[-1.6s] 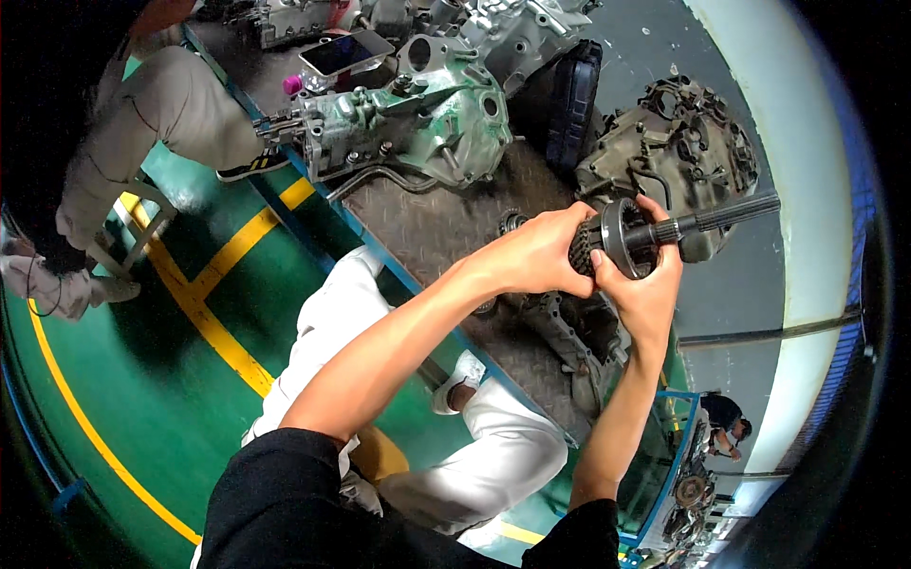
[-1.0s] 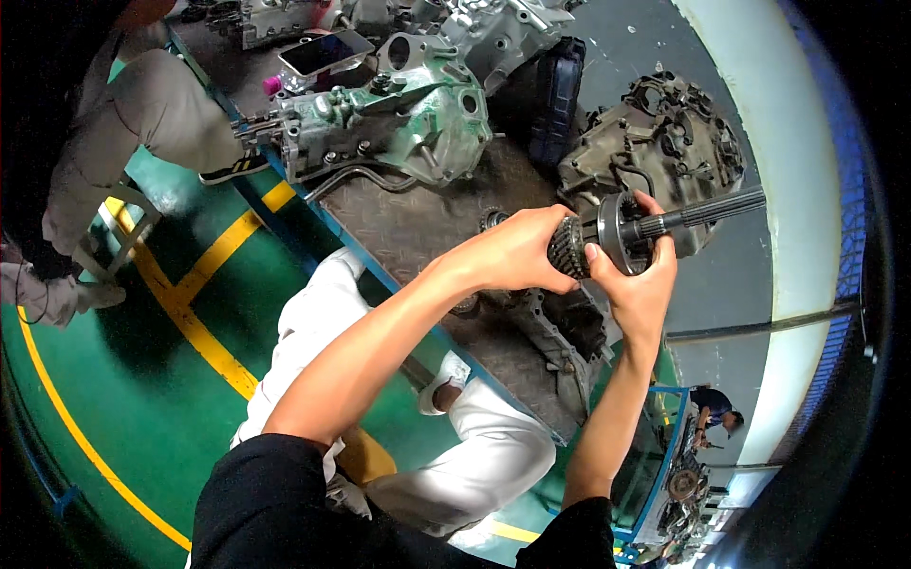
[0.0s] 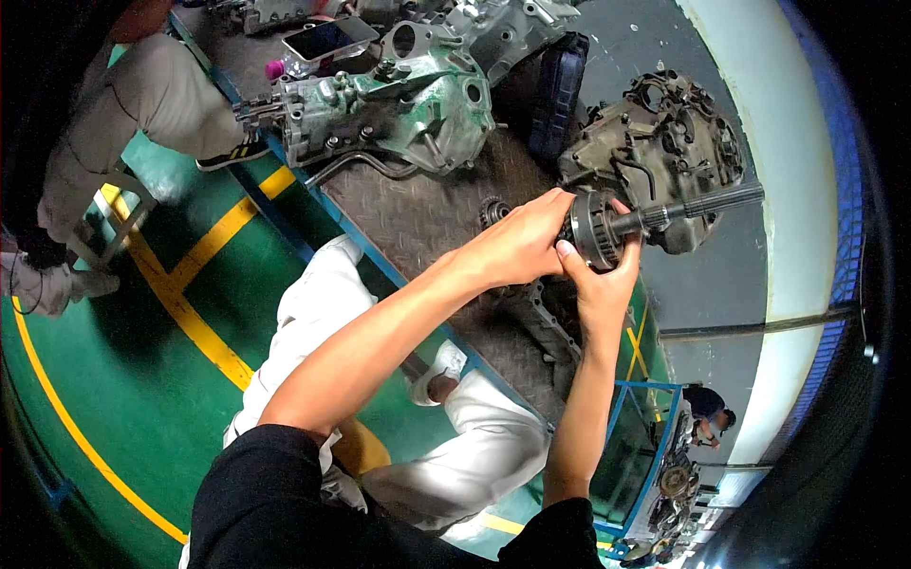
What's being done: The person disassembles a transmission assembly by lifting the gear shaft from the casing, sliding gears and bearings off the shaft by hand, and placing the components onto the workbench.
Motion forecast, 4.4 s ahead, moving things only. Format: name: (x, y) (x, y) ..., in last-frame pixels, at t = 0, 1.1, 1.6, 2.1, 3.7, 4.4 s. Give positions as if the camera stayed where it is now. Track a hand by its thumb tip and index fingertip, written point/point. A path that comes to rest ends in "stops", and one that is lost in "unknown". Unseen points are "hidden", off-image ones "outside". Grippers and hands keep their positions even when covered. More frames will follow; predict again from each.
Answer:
splined gear shaft assembly: (601, 229) (647, 191) (635, 187) (618, 181) (636, 194) (636, 206)
left hand: (571, 260)/(574, 213) (547, 264)/(562, 220) (554, 269)/(561, 223) (546, 265)/(559, 209) (539, 270)/(560, 213) (563, 265)/(566, 222)
right hand: (562, 246)/(613, 203) (630, 207)/(678, 170) (620, 206)/(675, 172) (604, 199)/(668, 170) (621, 208)/(686, 183) (613, 222)/(668, 192)

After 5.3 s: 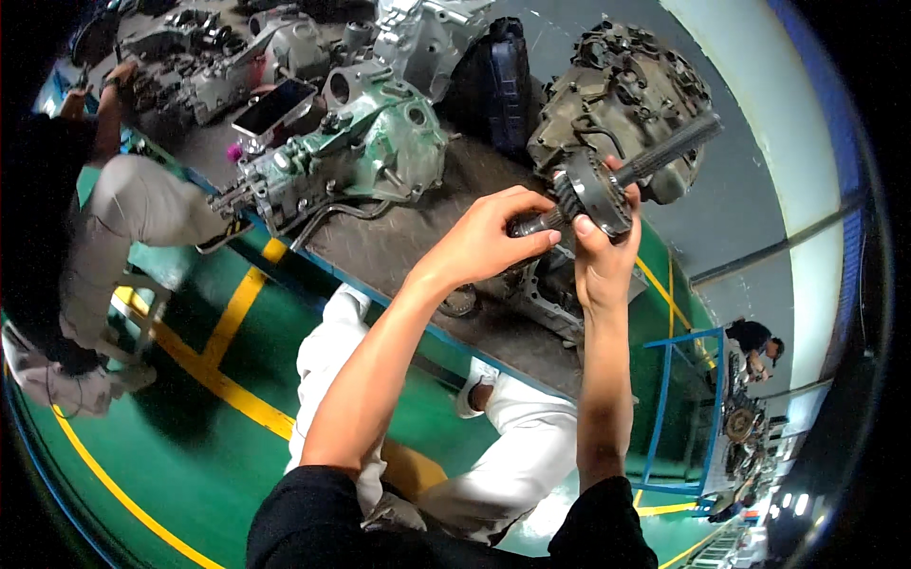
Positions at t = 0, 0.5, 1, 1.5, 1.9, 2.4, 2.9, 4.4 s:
splined gear shaft assembly: (595, 195) (595, 206) (565, 208) (566, 206) (619, 189) (599, 179) (577, 185) (580, 177)
left hand: (558, 241)/(548, 210) (558, 241)/(562, 203) (542, 244)/(546, 200) (548, 251)/(542, 184) (562, 268)/(547, 192) (545, 276)/(530, 194) (528, 285)/(523, 195) (524, 278)/(523, 202)
right hand: (575, 222)/(614, 170) (557, 233)/(616, 184) (533, 234)/(587, 183) (531, 235)/(581, 187) (584, 206)/(630, 167) (573, 210)/(629, 159) (560, 222)/(619, 162) (570, 210)/(621, 156)

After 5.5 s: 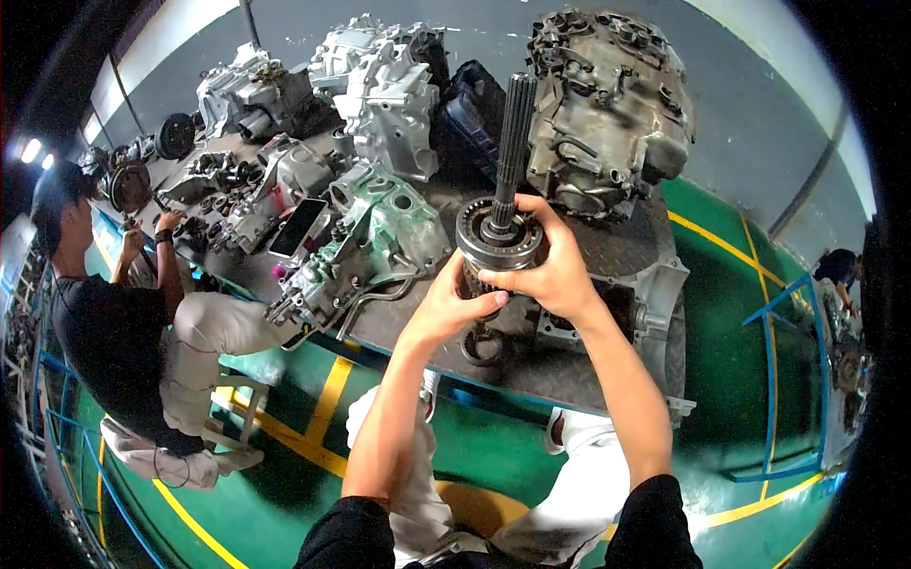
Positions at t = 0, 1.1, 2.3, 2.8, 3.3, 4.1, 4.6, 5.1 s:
splined gear shaft assembly: (500, 235) (527, 231) (522, 254) (523, 232) (527, 238) (531, 232) (517, 240) (522, 253)
left hand: (506, 297)/(492, 241) (529, 288)/(513, 229) (528, 299)/(516, 242) (533, 285)/(514, 232) (531, 293)/(513, 234) (541, 281)/(510, 225) (530, 276)/(482, 225) (528, 299)/(513, 239)
right hand: (488, 278)/(504, 207) (526, 270)/(529, 189) (503, 287)/(514, 212) (515, 251)/(522, 199) (520, 260)/(521, 210) (523, 239)/(532, 204) (514, 251)/(517, 210) (516, 287)/(517, 226)

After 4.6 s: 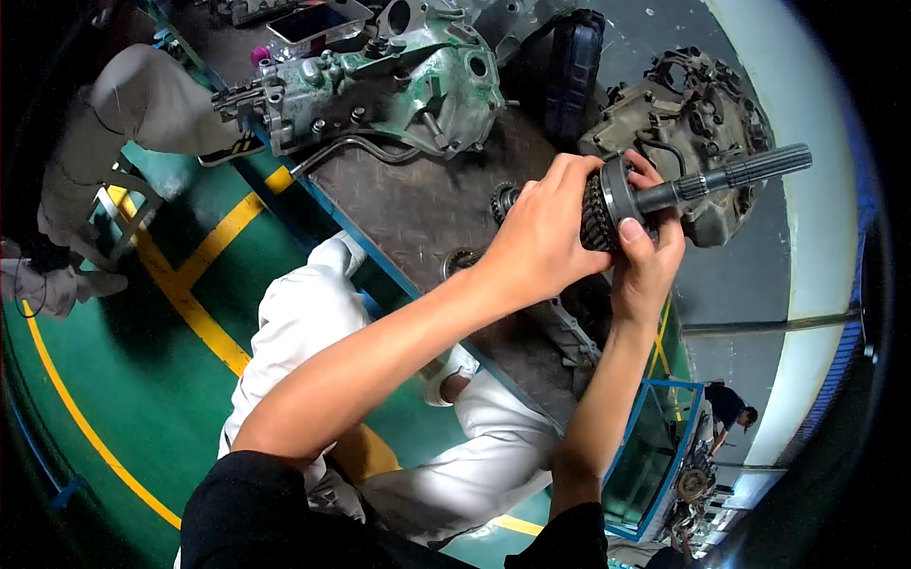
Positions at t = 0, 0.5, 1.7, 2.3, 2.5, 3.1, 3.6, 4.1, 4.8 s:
splined gear shaft assembly: (619, 203) (620, 221) (570, 196) (535, 165) (527, 159) (562, 190) (569, 197) (599, 216) (594, 209)
small helical gear with bearing: (505, 202) (505, 202) (505, 202) (505, 202) (505, 202) hidden hidden (807, 190) (769, 152)
left hand: (599, 245)/(593, 158) (600, 272)/(604, 196) (567, 253)/(583, 201) (533, 229)/(553, 172) (525, 223)/(547, 171) (559, 253)/(576, 207) (575, 260)/(593, 192) (591, 262)/(597, 198) (587, 256)/(595, 191)
right hand: (625, 216)/(630, 174) (600, 253)/(631, 191) (638, 251)/(634, 245) (490, 288)/(499, 277) (538, 259)/(549, 245) (456, 211)/(467, 181) (610, 164)/(600, 150) (830, 164)/(796, 134) (751, 157)/(762, 109)

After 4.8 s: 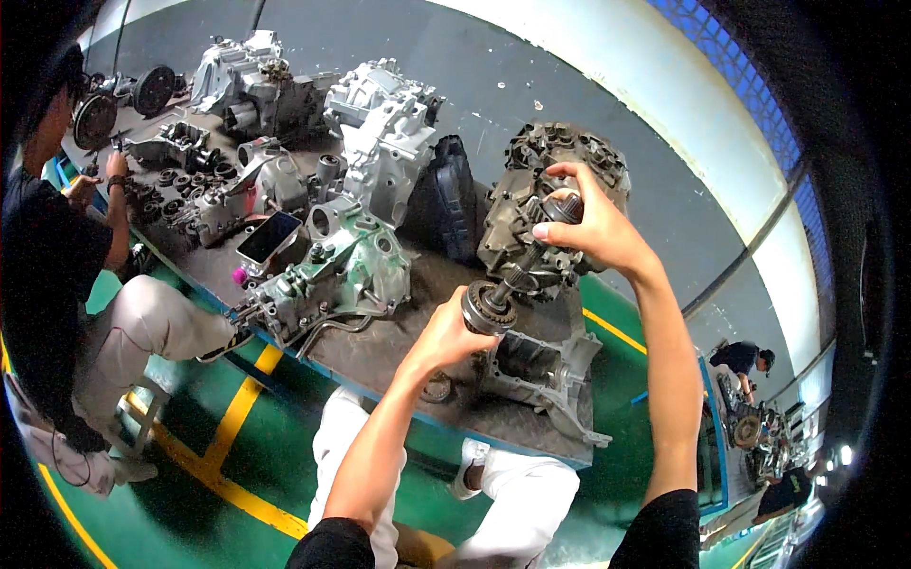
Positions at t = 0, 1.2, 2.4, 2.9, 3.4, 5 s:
splined gear shaft assembly: (488, 307) (497, 303) (490, 309) (474, 306) (464, 304) (458, 310)
small helical gear with bearing: (561, 211) (510, 287) (510, 295) (485, 288) (477, 285) (503, 295)
left hand: (496, 338)/(485, 295) (504, 338)/(483, 296) (496, 346)/(482, 297) (483, 336)/(479, 305) (445, 294)/(461, 285) (428, 276)/(454, 294)
right hand: (535, 235)/(549, 183) (512, 292)/(523, 271) (491, 302)/(505, 270) (491, 274)/(488, 271) (489, 258)/(486, 280) (501, 314)/(492, 281)

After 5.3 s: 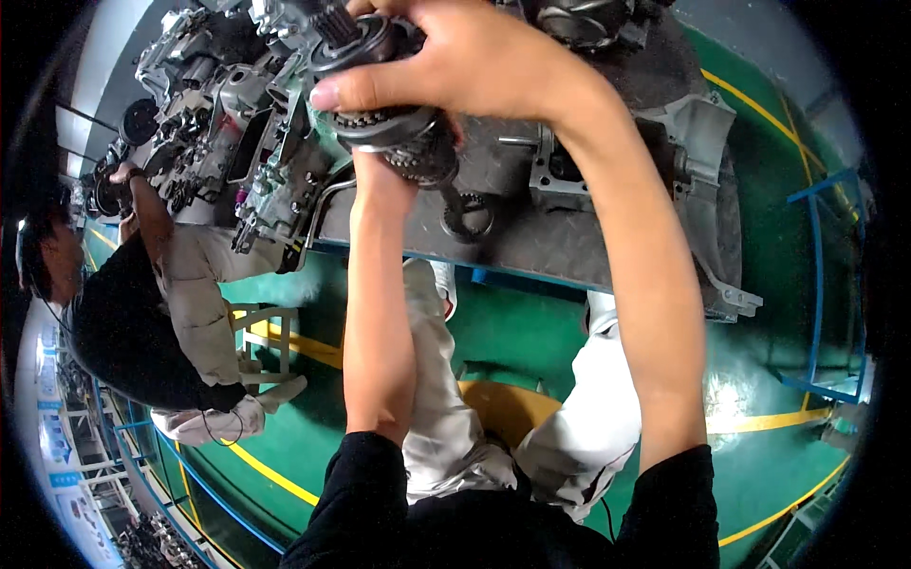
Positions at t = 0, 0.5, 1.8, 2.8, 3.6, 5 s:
splined gear shaft assembly: (389, 121) (387, 117) (403, 100) (369, 98) (355, 102) (301, 107)
small helical gear with bearing: (360, 60) (371, 50) (391, 33) (370, 43) (309, 69) (250, 80)
left hand: (358, 91)/(434, 88) (347, 98)/(404, 86) (373, 104)/(404, 89) (347, 121)/(355, 73) (306, 118)/(357, 73) (250, 142)/(343, 77)
right hand: (313, 122)/(369, 49) (338, 109)/(372, 20) (345, 66)/(405, 51) (319, 64)/(349, 22) (419, 205)/(420, 164) (416, 210)/(406, 174)

